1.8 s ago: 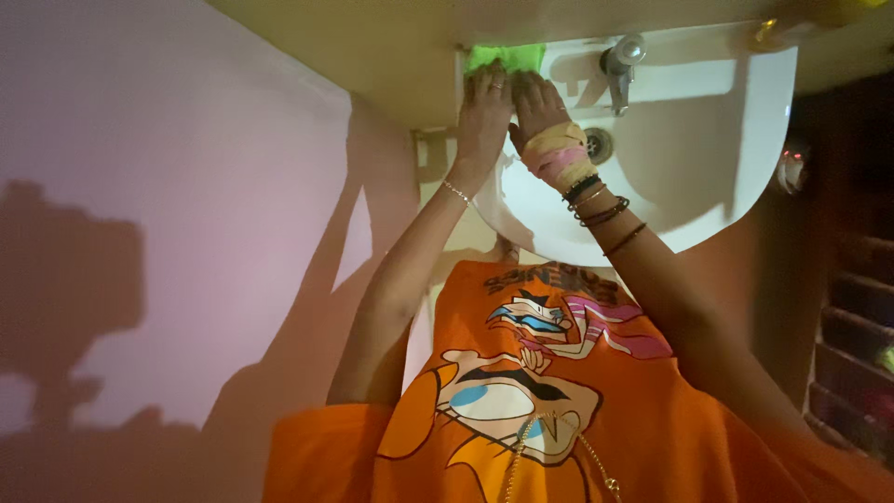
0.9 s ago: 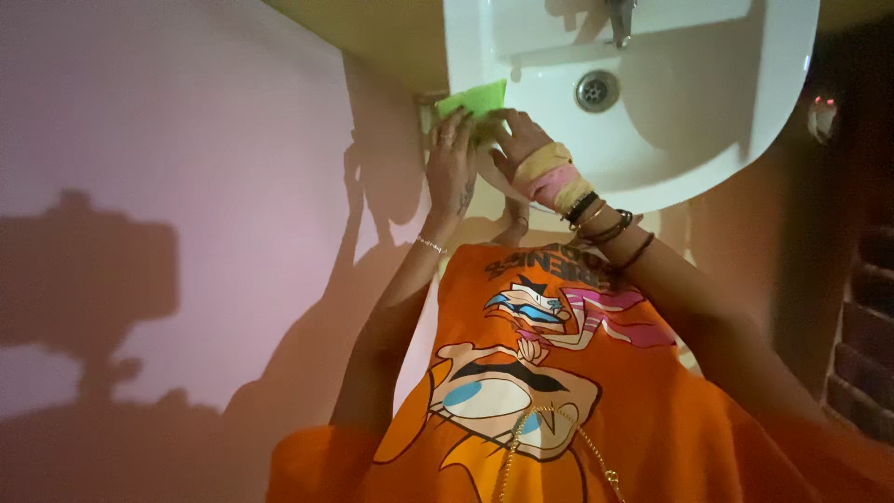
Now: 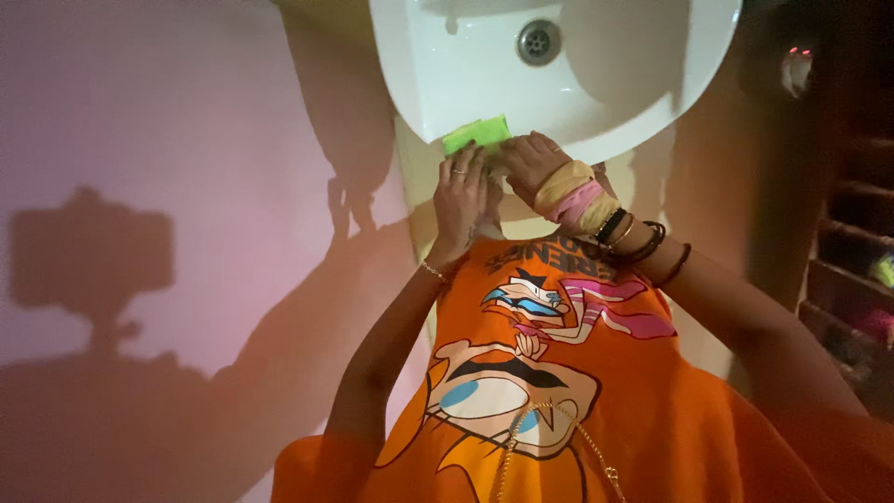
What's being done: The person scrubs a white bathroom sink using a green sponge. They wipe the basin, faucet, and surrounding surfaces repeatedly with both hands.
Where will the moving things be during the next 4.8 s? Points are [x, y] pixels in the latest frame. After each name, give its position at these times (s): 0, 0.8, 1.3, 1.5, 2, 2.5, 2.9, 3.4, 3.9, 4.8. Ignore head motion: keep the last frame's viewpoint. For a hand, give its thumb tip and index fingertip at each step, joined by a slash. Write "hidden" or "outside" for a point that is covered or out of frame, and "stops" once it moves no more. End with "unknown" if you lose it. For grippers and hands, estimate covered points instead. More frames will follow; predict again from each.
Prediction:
green sponge cloth: [479, 140] [563, 79] [569, 23] outside outside outside [575, 31] [541, 96] [511, 141] [473, 143]
left hand: [483, 172]/[479, 150] [558, 135]/[558, 89] [565, 74]/[565, 36] [557, 35]/outside outside outside [564, 75]/[570, 33] [530, 135]/[538, 104] [503, 177]/[510, 154] [484, 185]/[477, 148]
right hand: [515, 182]/[498, 158] [578, 132]/[579, 102] [578, 80]/[583, 31] [576, 38]/outside outside [599, 20]/outside [583, 72]/[589, 30] [557, 134]/[554, 100] [542, 172]/[535, 146] [508, 182]/[497, 157]

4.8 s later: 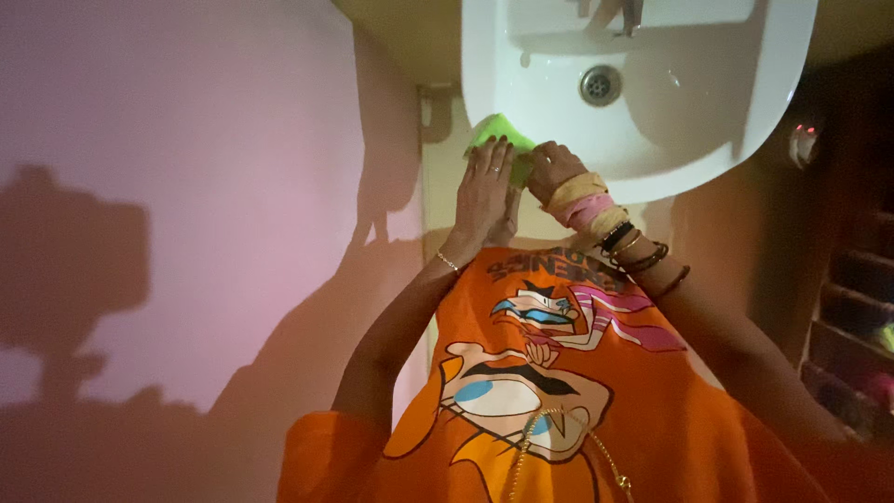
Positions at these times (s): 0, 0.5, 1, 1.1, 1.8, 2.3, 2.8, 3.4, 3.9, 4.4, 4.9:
green sponge cloth: [503, 140] [492, 104] [484, 8] outside outside outside [478, 27] [487, 136] [486, 160] [511, 155] [557, 116]
left hand: [508, 181]/[506, 145] [493, 145]/[491, 107] [482, 50]/[477, 9] [483, 26]/outside outside [484, 0]/outside [469, 74]/[476, 35] [486, 173]/[491, 143] [493, 186]/[489, 167] [514, 189]/[511, 169] [556, 159]/[556, 133]
right hand: [532, 181]/[525, 156] [517, 147]/[508, 119] [497, 75]/[495, 31] [493, 56]/[490, 9] [519, 34]/outside [501, 20]/outside [494, 79]/[486, 47] [507, 171]/[495, 150] [516, 186]/[503, 167] [540, 176]/[534, 158] [586, 149]/[575, 127]

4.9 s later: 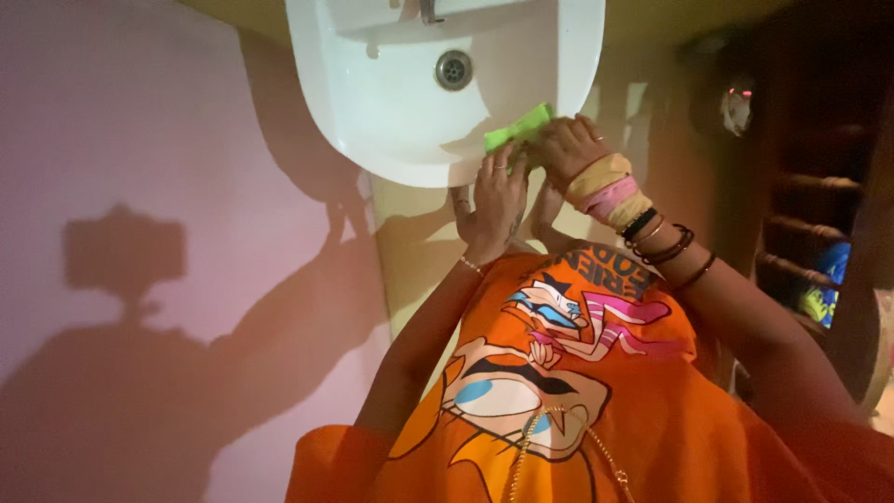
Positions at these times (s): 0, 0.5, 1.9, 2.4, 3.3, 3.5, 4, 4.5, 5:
green sponge cloth: [520, 134] [552, 76] [578, 7] [565, 119] [517, 179] [500, 179] [460, 166] [412, 105] outside
left hand: [524, 175]/[521, 150] [554, 123]/[547, 95] [573, 55]/[575, 23] [546, 155]/[558, 129] [502, 205]/[509, 186] [490, 206]/[499, 185] [463, 202]/[460, 182] [428, 141]/[414, 117] [414, 40]/[414, 13]
right hand: [550, 166]/[536, 147] [574, 116]/[568, 90] [593, 54]/[597, 21] [574, 163]/[575, 133] [536, 213]/[533, 191] [529, 213]/[522, 198] [492, 203]/[484, 186] [436, 135]/[427, 114] [428, 50]/[424, 5]

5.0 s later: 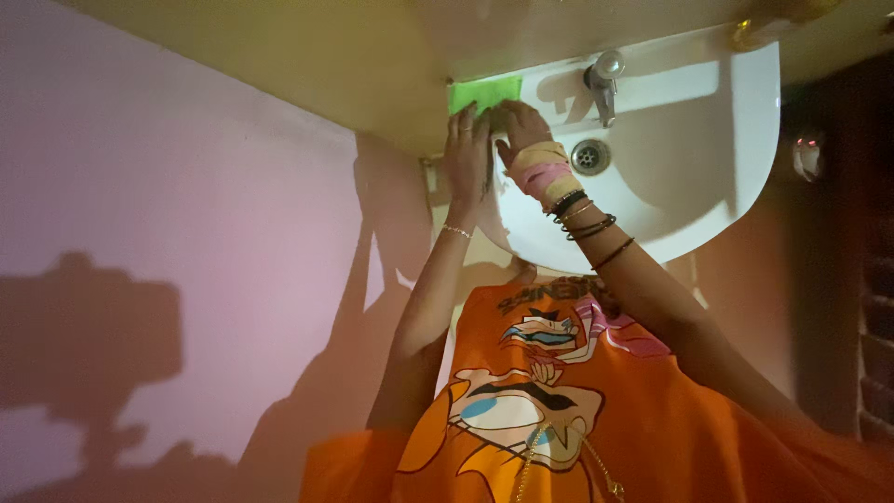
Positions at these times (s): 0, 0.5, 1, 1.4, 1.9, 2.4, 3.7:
green sponge cloth: [485, 98] [523, 81] [482, 83] [464, 124] [468, 162] [471, 86] [469, 168]
left hand: [484, 134]/[485, 111] [512, 120]/[517, 96] [478, 122]/[478, 100] [466, 166]/[458, 138] [472, 197]/[468, 171] [462, 122]/[458, 94] [474, 201]/[468, 179]
right hand: [502, 146]/[500, 109] [525, 142]/[533, 98] [495, 138]/[491, 97] [482, 165]/[476, 135] [486, 203]/[477, 174] [479, 127]/[471, 97] [491, 209]/[476, 188]

